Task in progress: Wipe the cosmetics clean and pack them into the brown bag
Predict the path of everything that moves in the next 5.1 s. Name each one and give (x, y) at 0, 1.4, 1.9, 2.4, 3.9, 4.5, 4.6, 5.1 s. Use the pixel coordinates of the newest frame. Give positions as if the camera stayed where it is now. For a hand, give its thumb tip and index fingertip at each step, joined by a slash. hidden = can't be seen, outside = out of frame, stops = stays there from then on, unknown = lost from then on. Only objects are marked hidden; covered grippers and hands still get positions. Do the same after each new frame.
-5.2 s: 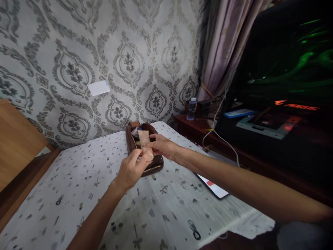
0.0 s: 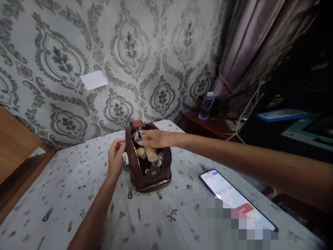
left hand: (124, 143)/(126, 142) (125, 143)/(126, 142) (125, 143)/(126, 142) (125, 144)/(126, 142) (126, 145)/(125, 142) (124, 143)/(125, 139) (124, 144)/(126, 139) (139, 139)/(151, 139)
right hand: (139, 145)/(140, 143) (135, 134)/(135, 135) unknown

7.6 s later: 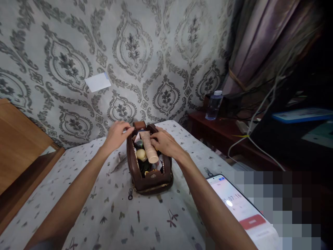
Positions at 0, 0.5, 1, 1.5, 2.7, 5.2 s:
pale pink cosmetic tube: (137, 138) (134, 134) (146, 129) (139, 124) hidden (152, 135)
left hand: (133, 129)/(130, 133) (132, 125)/(130, 131) (140, 123)/(141, 128) (133, 114)/(131, 117) (152, 149)/(149, 144) (153, 123)/(147, 127)
right hand: (152, 139)/(149, 141) (152, 138)/(150, 143) (153, 137)/(151, 145) (148, 137)/(147, 129) (152, 135)/(152, 136) (155, 136)/(149, 128)

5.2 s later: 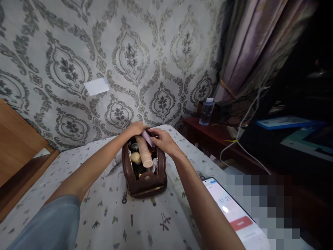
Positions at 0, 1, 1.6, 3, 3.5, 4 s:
left hand: (149, 127)/(143, 130) (143, 140)/(147, 140) (127, 135)/(128, 129) (126, 134)/(129, 131) unknown
right hand: (151, 138)/(145, 131) (153, 137)/(147, 129) (151, 128)/(146, 133) (144, 132)/(141, 132) unknown

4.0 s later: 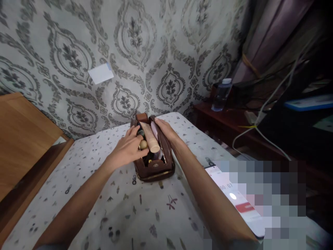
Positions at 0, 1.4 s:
gold-capped cosmetic bottle: (143, 144) (151, 152)
left hand: (149, 152)/(142, 149) (154, 154)/(148, 155)

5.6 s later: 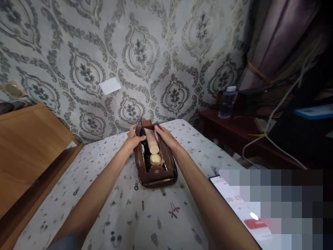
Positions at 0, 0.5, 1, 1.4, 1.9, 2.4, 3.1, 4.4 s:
left hand: (145, 136)/(137, 126) (147, 135)/(143, 130) (144, 136)/(142, 131) (146, 135)/(145, 128) (158, 151)/(155, 135) (154, 150)/(154, 138) (144, 126)/(148, 129) (148, 119)/(147, 119)

